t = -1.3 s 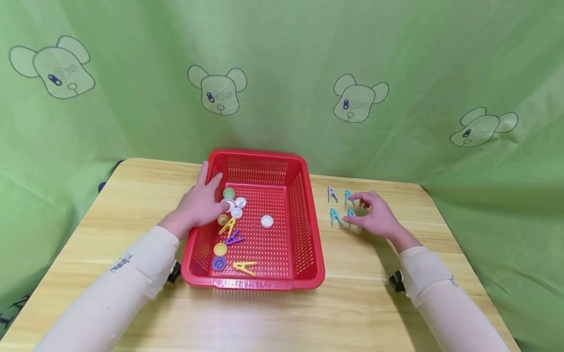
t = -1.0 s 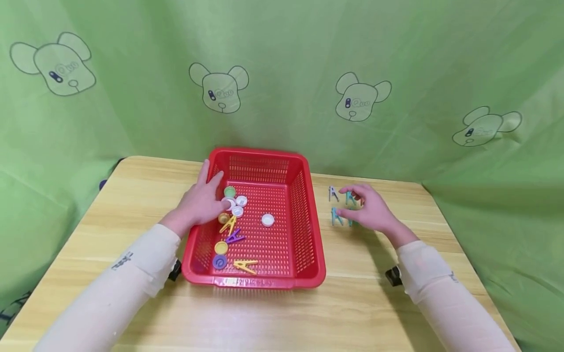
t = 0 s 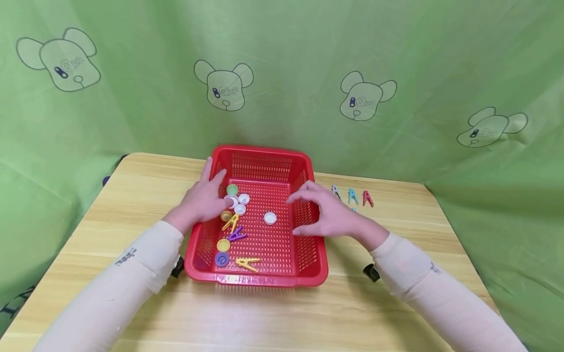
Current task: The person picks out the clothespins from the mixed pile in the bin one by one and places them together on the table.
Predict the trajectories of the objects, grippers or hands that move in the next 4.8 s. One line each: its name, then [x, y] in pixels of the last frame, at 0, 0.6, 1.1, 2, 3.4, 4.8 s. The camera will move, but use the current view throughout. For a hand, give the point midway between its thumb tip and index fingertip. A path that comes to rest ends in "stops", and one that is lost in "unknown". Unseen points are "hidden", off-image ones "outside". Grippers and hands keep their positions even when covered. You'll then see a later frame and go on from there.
right hand: [303, 218] [275, 232] [260, 242] [256, 255] [258, 266] [264, 261]

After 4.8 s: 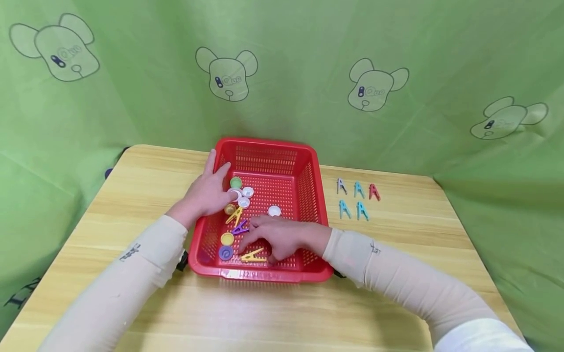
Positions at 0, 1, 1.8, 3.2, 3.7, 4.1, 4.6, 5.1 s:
yellow clothespin: [252, 257] [254, 256] [254, 249] [277, 216] [296, 205] [314, 201] [338, 200] [359, 201]
right hand: [268, 256] [268, 260] [265, 253] [288, 220] [307, 209] [325, 204] [348, 203] [368, 204]

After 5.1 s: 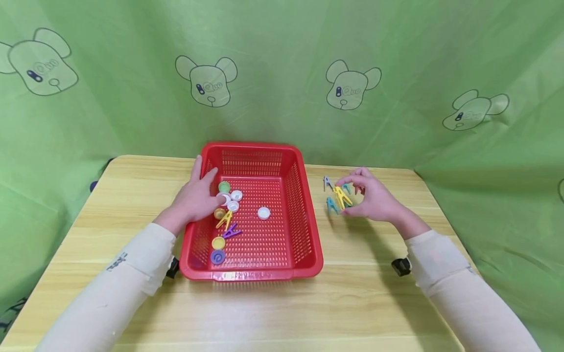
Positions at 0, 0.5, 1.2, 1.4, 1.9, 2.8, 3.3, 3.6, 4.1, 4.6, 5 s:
yellow clothespin: [343, 197] [357, 201] [367, 203] [366, 203] [365, 204] [363, 205] stops
right hand: [351, 199] [367, 202] [376, 204] [376, 205] [374, 205] [373, 203] [361, 192] [344, 189] [311, 193] [289, 205] [270, 216]

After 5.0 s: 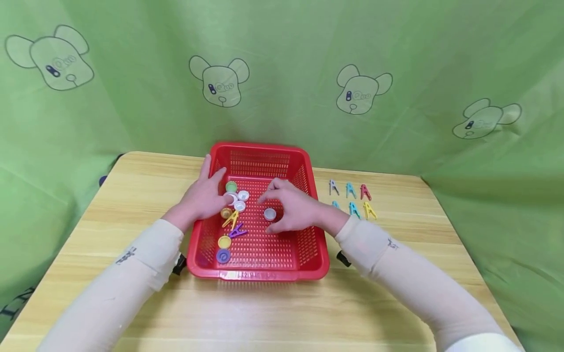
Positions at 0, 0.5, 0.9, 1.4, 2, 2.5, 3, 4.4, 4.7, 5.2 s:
right hand: [276, 217] [265, 228] [263, 234] [265, 242] [263, 242] [254, 231] [251, 232] [249, 238] [254, 239] [253, 231]

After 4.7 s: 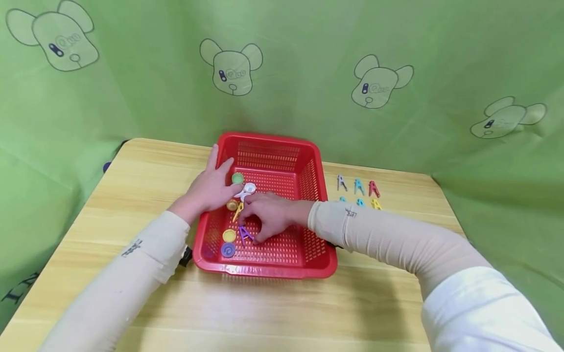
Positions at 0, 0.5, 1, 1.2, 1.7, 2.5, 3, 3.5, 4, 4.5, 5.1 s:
purple clothespin: [245, 234] [245, 226] [256, 211] [265, 206] [294, 202] [326, 202] [346, 208] [350, 218] [349, 228] [348, 231] [347, 232]
right hand: [262, 234] [261, 226] [271, 212] [281, 208] [309, 204] [342, 205] [362, 209] [365, 220] [364, 230] [363, 233] [362, 220]

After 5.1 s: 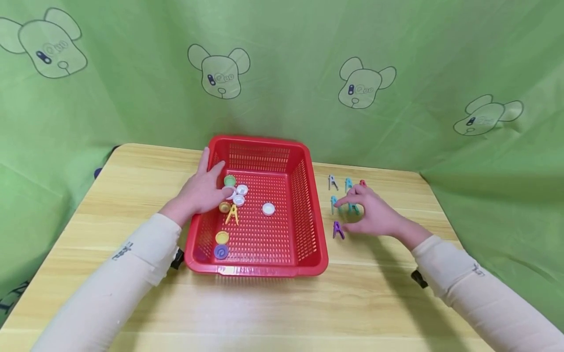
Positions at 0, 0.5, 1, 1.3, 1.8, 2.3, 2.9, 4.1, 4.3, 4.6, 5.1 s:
right hand: [352, 217] [325, 199] [290, 186] [277, 182] [257, 179] [249, 200] [251, 211] [248, 214] [249, 214] [251, 211] [251, 207]

